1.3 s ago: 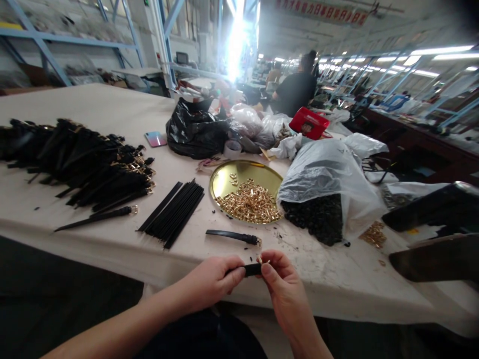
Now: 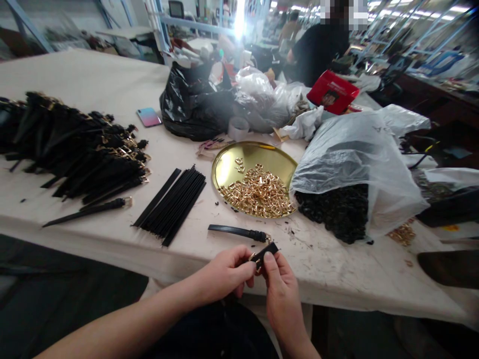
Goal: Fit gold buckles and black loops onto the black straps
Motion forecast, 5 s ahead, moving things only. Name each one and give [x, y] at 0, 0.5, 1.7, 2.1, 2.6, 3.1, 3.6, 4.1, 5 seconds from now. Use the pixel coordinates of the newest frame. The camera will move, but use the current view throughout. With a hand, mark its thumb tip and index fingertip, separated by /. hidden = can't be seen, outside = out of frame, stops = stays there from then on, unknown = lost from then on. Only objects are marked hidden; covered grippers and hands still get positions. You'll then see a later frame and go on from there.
black strap: [258, 259] [256, 275] [260, 262] [257, 258] [263, 258] [266, 250] [259, 250] [259, 265] [260, 268]
gold buckle: [254, 261] [256, 271] [259, 260] [256, 254] [257, 253] hidden hidden hidden hidden
small black loop: hidden hidden hidden hidden hidden [330, 228] [317, 227] [279, 268] [272, 264]
left hand: [258, 268]/[256, 272] [259, 280]/[255, 287] [259, 267]/[256, 274] [262, 260]/[250, 265] [268, 259]/[257, 267] [270, 253]/[264, 256] [264, 250]/[256, 256] [261, 267]/[256, 271] [262, 269]/[252, 276]
right hand: [266, 255]/[259, 260] [263, 272]/[264, 276] [266, 263]/[267, 265] [266, 266]/[263, 264] [264, 264]/[261, 263] [325, 233]/[322, 234] [319, 230]/[318, 232] [283, 274]/[280, 257] [281, 270]/[277, 257]

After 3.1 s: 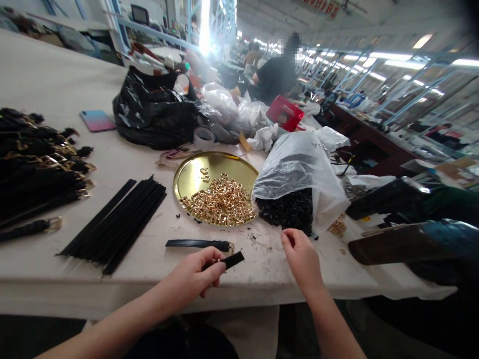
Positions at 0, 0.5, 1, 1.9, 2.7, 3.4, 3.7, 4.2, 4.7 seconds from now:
black strap: [225, 263] [219, 263] [215, 280] [218, 283] [213, 291] [206, 283] [209, 285] [211, 294] [214, 321]
gold buckle: hidden hidden hidden hidden hidden [218, 282] [221, 279] [237, 284] [242, 317]
small black loop: [284, 232] [274, 232] [235, 280] [229, 277] [226, 285] [222, 289] [221, 290] [218, 293] [215, 321]
left hand: [227, 266]/[224, 269] [222, 264]/[216, 271] [217, 282]/[213, 288] [219, 284]/[210, 294] [221, 294]/[219, 302] [215, 285]/[209, 279] [215, 283]/[210, 282] [218, 309]/[222, 296] [210, 331]/[209, 324]
right hand: [280, 237]/[279, 238] [275, 235]/[275, 237] [238, 286]/[237, 268] [237, 282]/[235, 268] [232, 283]/[230, 271] [228, 282]/[221, 277] [217, 287]/[218, 282] [224, 285]/[232, 277] [220, 316]/[222, 309]

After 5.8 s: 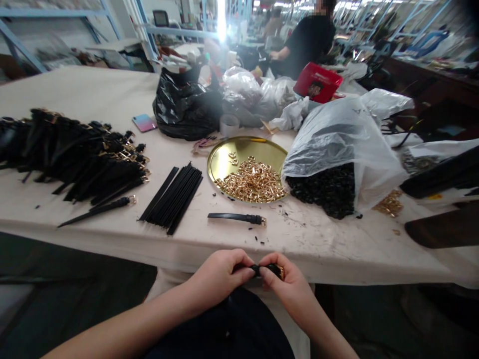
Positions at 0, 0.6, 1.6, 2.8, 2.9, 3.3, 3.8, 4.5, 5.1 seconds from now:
black strap: [254, 269] [254, 265] [247, 256] [246, 262] [244, 262] [250, 275] [248, 270] [253, 276] [247, 274]
gold buckle: [281, 271] [277, 272] [274, 257] [276, 270] hidden hidden hidden hidden [262, 272]
small black loop: [256, 270] [253, 265] [253, 256] [252, 264] [252, 264] [251, 275] [251, 271] [255, 276] [252, 276]
left hand: [250, 273]/[253, 276] [253, 266]/[253, 269] [246, 263]/[258, 254] [245, 272]/[251, 261] [245, 270]/[249, 258] [246, 272]/[248, 273] [247, 276]/[245, 277] [250, 281]/[250, 281] [246, 278]/[244, 281]
right hand: [261, 270]/[260, 271] [261, 267]/[257, 268] [256, 251]/[258, 255] [259, 265]/[256, 265] [259, 266]/[255, 265] [257, 275]/[252, 275] [259, 272]/[256, 274] [262, 282]/[257, 278] [258, 278]/[256, 277]

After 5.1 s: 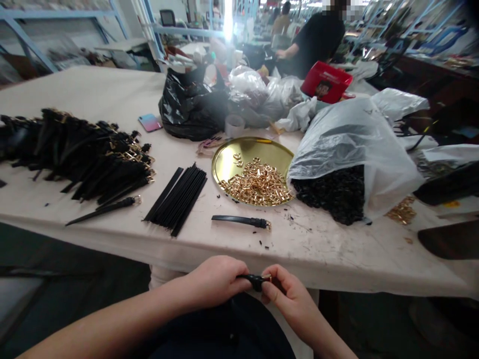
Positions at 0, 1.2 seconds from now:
black strap: [164, 193] [160, 184]
left hand: [251, 285]/[248, 287] [164, 180]/[163, 184]

